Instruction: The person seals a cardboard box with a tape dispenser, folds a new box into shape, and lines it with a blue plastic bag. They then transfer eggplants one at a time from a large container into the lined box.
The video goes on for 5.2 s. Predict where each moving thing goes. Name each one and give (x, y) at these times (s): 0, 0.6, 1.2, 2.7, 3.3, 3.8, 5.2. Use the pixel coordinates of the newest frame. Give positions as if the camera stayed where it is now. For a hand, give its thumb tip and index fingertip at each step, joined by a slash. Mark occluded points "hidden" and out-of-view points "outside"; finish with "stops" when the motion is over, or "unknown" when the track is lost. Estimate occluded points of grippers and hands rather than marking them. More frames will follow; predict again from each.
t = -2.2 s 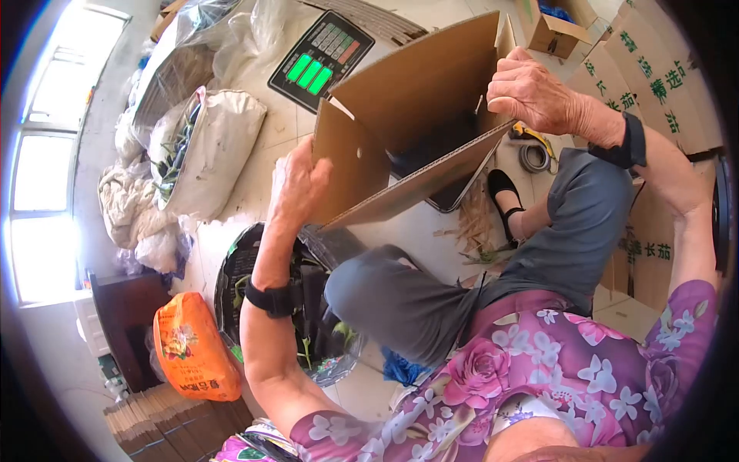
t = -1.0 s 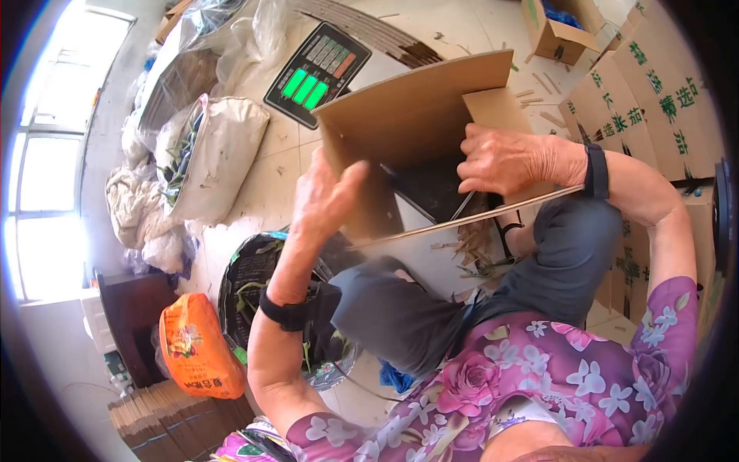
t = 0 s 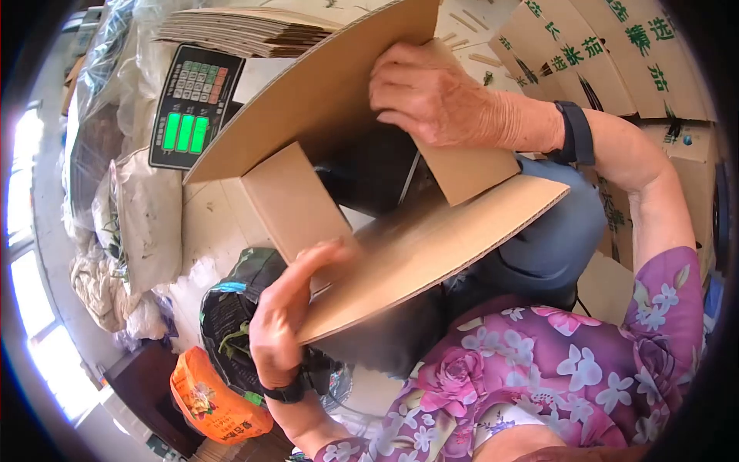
brown cardboard box: (375, 179) (361, 165) (362, 161) (368, 158) (360, 173) (362, 178) (364, 163)
yellow tape dispenser: hidden hidden hidden hidden hidden (472, 120) (381, 95)
left hand: (295, 335)/(327, 243) (277, 284)/(253, 227) (286, 232)/(230, 211) (238, 152)/(253, 137) (250, 181)/(229, 165) (233, 177)/(224, 161) (195, 229)/(202, 199)
right hand: (392, 120)/(387, 107) (389, 139)/(377, 126) (412, 160)/(376, 112) (417, 113)/(413, 44) (422, 113)/(410, 47) (488, 112)/(486, 91) (342, 204)/(289, 125)

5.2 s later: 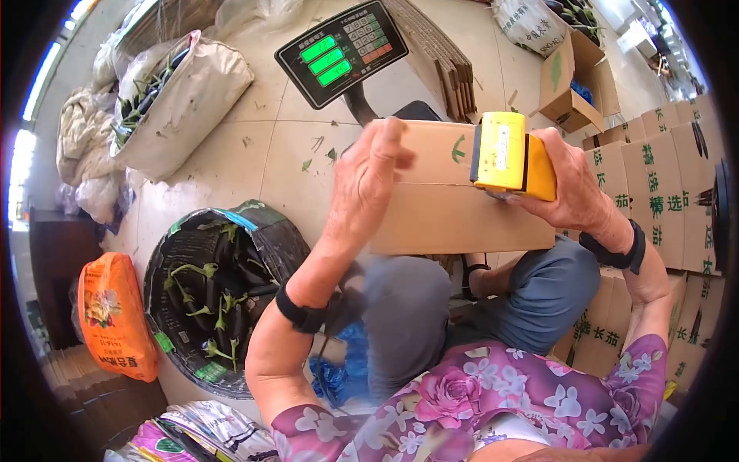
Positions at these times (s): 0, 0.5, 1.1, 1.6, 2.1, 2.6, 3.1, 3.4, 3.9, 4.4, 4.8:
yellow tape dispenser: (512, 158) (498, 177) (490, 175) (473, 176) (472, 176) (492, 172) (484, 174) (477, 172) (565, 195) (562, 202) (542, 197)
left hand: (397, 135)/(392, 122) (452, 154)/(457, 166) (385, 145)/(397, 165) (301, 176)/(311, 185) (369, 191)/(365, 196) (369, 162)/(370, 151) (393, 134)/(372, 117) (418, 131)/(389, 115) (402, 135)/(375, 116) (394, 133)/(367, 113) (383, 123)/(360, 117)
right hand: (512, 197)/(528, 140) (509, 203)/(513, 148) (503, 214)/(509, 145) (491, 209)/(491, 149) (477, 207)/(477, 154) (488, 208)/(481, 152) (493, 205)/(490, 153) (501, 200)/(502, 151) (578, 217)/(586, 177) (562, 223)/(573, 193) (536, 218)/(552, 186)

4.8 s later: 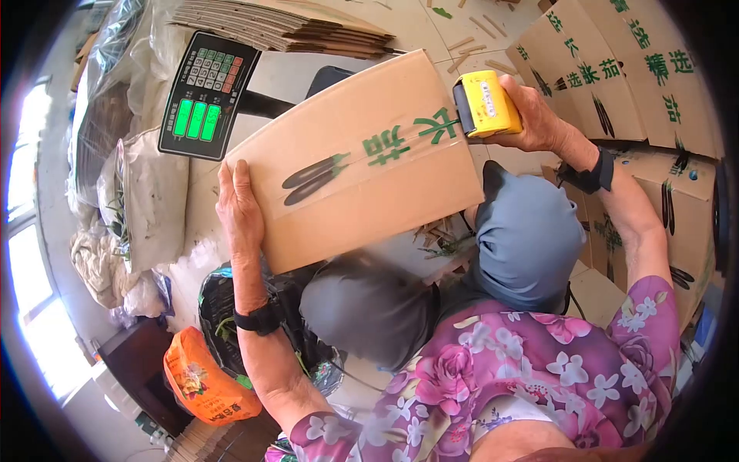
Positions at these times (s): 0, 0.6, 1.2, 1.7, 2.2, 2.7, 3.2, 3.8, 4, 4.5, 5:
brown cardboard box: (352, 162) (363, 160) (377, 162) (371, 167) (368, 171) (381, 156) (327, 170) (332, 182) (316, 199) (357, 182) (369, 176)
yellow tape dispenser: (486, 106) (504, 126) (486, 129) (494, 121) (510, 165) (524, 150) (524, 150) hidden hidden hidden hidden
left hand: (240, 161)/(236, 155) (236, 165)/(245, 164) (234, 165)/(243, 166) (230, 169)/(235, 167) (224, 174)/(232, 173) (225, 173)/(227, 175) (193, 220)/(211, 212) (198, 192)/(217, 168) (283, 176)/(261, 154) (292, 199)/(301, 180) (315, 204)/(302, 197)
right hand: (486, 139)/(488, 90) (511, 144)/(516, 112) (505, 142)/(505, 116) (459, 139)/(461, 129) (487, 152)/(495, 134) (440, 134)/(438, 131) (425, 139)/(411, 146) (461, 224)/(442, 207) (427, 234)/(417, 224) (420, 120)/(420, 104) (450, 103)/(464, 81)

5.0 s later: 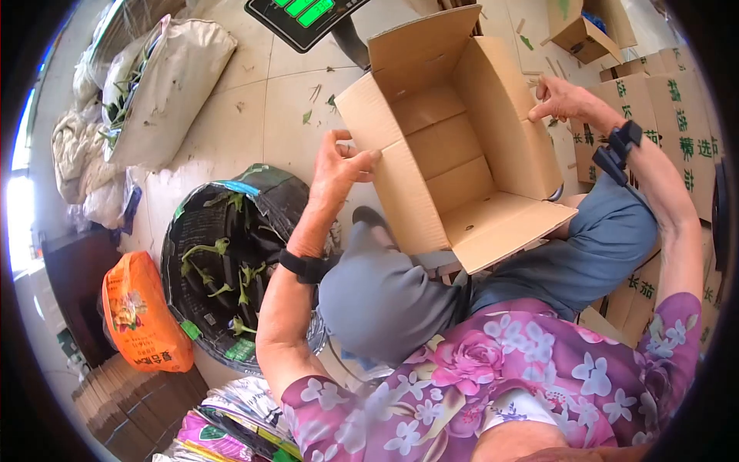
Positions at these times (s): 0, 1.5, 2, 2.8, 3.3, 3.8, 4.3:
brown cardboard box: (456, 144) (415, 194) stops
large blue plastic bag: hidden (359, 311) (359, 311) (359, 296) (332, 347) (303, 365) (335, 287)
crumpled blue plastic bag: hidden (358, 341) (330, 357) (354, 360) stops
left hand: (379, 152)/(357, 143) (358, 352)/(347, 354) (340, 358)/(339, 365) (360, 289)/(345, 286) (303, 346)/(307, 343) (253, 342)/(259, 341) (201, 319)/(206, 312)
right hand: (531, 120)/(544, 109) (510, 169)/(506, 151) (475, 232)/(468, 210) (436, 327)/(426, 316) (405, 359)/(397, 347) (350, 345)/(347, 341) (437, 178)/(433, 196)

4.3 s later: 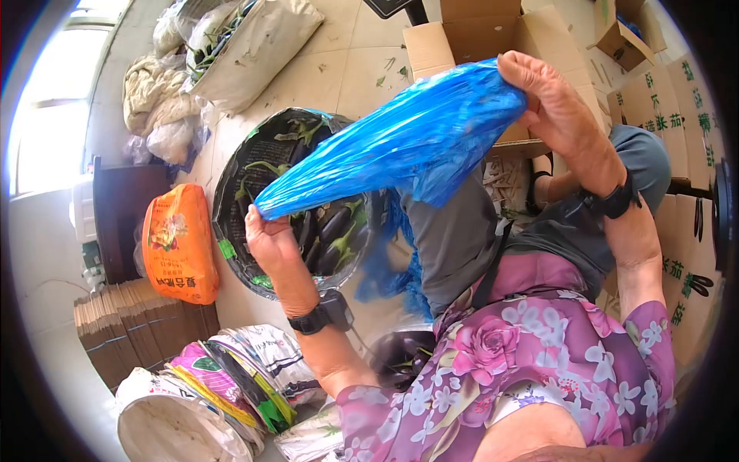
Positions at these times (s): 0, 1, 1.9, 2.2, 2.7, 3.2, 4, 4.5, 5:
large blue plastic bag: (410, 139) (339, 98) (520, 6) (551, 17) (584, 74) (585, 69) (582, 53) (567, 52) (556, 54)
left hand: (248, 208)/(257, 201) (132, 139)/(142, 125) outside (548, 61)/(527, 49) (485, 49)/(478, 37) outside (588, 102)/(560, 49) (543, 86)/(532, 48) (395, 17)/(412, 12)
right hand: (504, 58)/(502, 79) outside outside (586, 21)/(566, 11) (624, 54)/(602, 52) (616, 167)/(589, 134) (621, 61)/(578, 51) (583, 77)/(562, 79) (654, 68)/(636, 56)

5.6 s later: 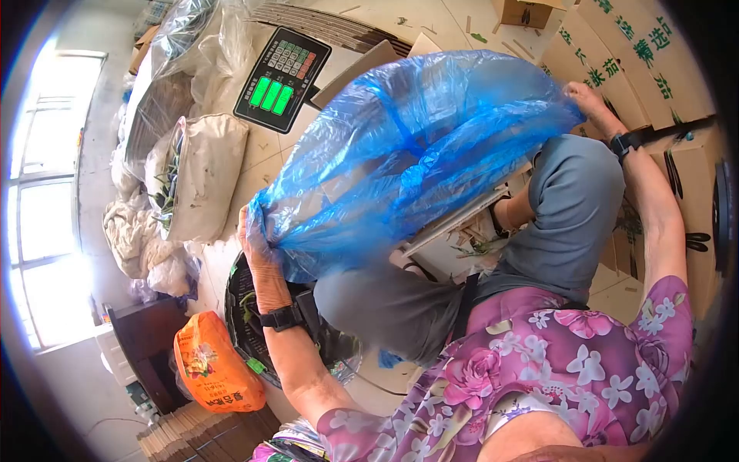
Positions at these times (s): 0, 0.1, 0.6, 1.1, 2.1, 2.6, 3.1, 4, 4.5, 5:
large blue plastic bag: (410, 156) (410, 153) (405, 164) (413, 175) (400, 181) (431, 172) (437, 166) (446, 193) (383, 177) (374, 171)
left hand: (254, 205)/(259, 202) (254, 198)/(257, 195) (277, 336)/(292, 360) (292, 353)/(298, 355) (252, 270)/(254, 265) (304, 172)/(309, 174) (294, 162)/(297, 163) (310, 202)/(315, 200) (232, 217)/(232, 212) (373, 246)/(381, 215)
right hand: (563, 84)/(563, 88) (560, 48)/(558, 48) (391, 41)/(391, 30) (431, 95)/(436, 96) (447, 52)/(436, 51) (463, 54)/(465, 58) (412, 14)/(410, 25) (503, 49)/(503, 43) (503, 190)/(494, 180) (510, 197)/(512, 198)

